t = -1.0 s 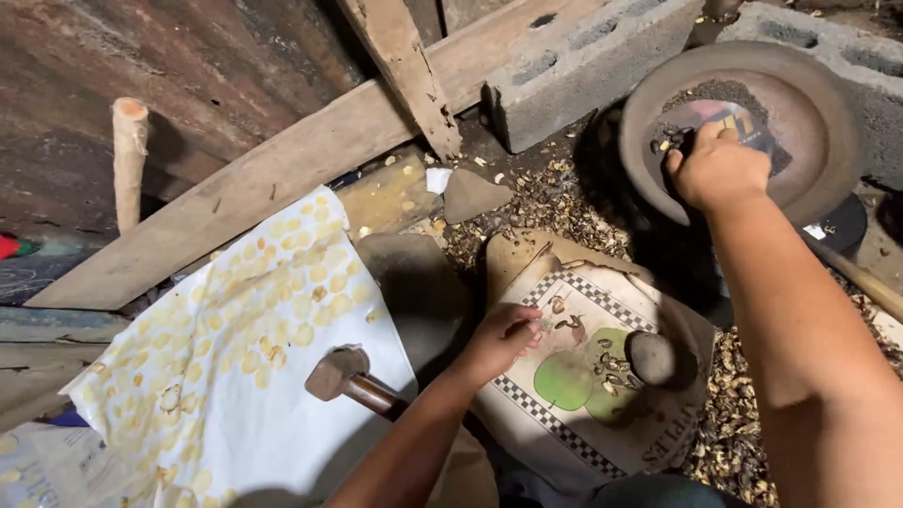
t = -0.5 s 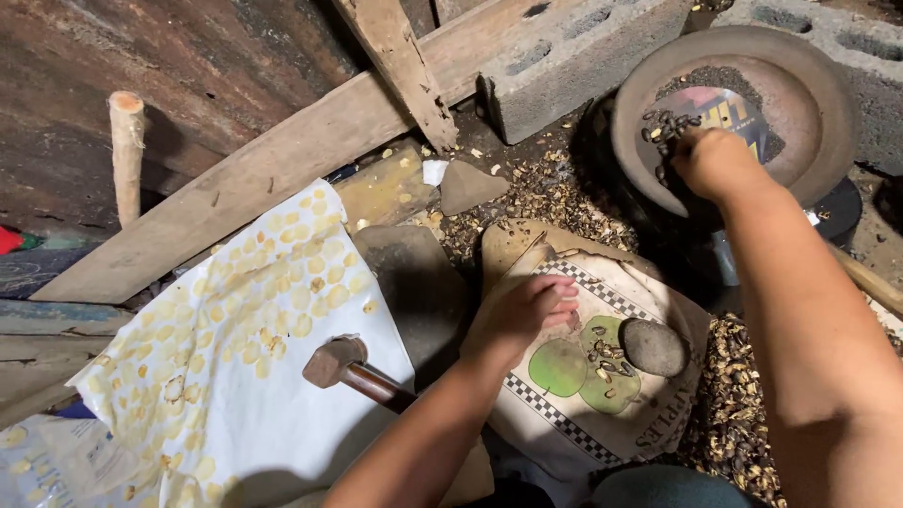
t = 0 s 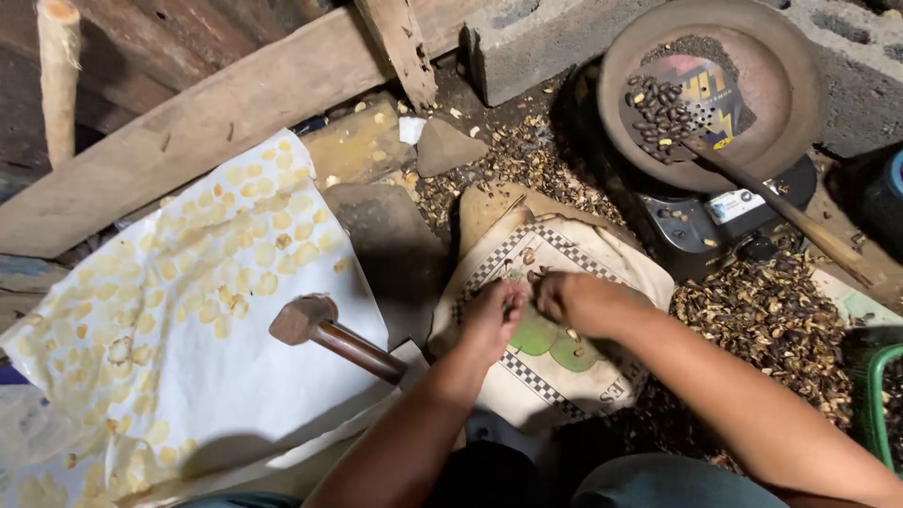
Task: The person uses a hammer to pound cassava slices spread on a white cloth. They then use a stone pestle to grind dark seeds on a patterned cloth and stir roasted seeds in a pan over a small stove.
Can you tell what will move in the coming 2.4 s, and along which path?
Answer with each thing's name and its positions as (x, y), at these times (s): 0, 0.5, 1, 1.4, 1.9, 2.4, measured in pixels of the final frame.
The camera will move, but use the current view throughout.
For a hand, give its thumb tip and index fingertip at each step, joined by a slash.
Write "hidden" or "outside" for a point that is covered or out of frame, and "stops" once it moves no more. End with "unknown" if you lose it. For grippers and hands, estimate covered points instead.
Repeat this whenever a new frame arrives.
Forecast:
left hand: (519, 284)/(527, 290) (529, 318)/(533, 304) (536, 328)/(545, 308) (519, 327)/(538, 301) (521, 338)/(538, 301) (544, 324)/(548, 310)
right hand: (552, 297)/(560, 294) (609, 309)/(647, 269) (565, 228)/(567, 217) (521, 172)/(522, 170) (555, 267)/(561, 250) (615, 321)/(627, 275)

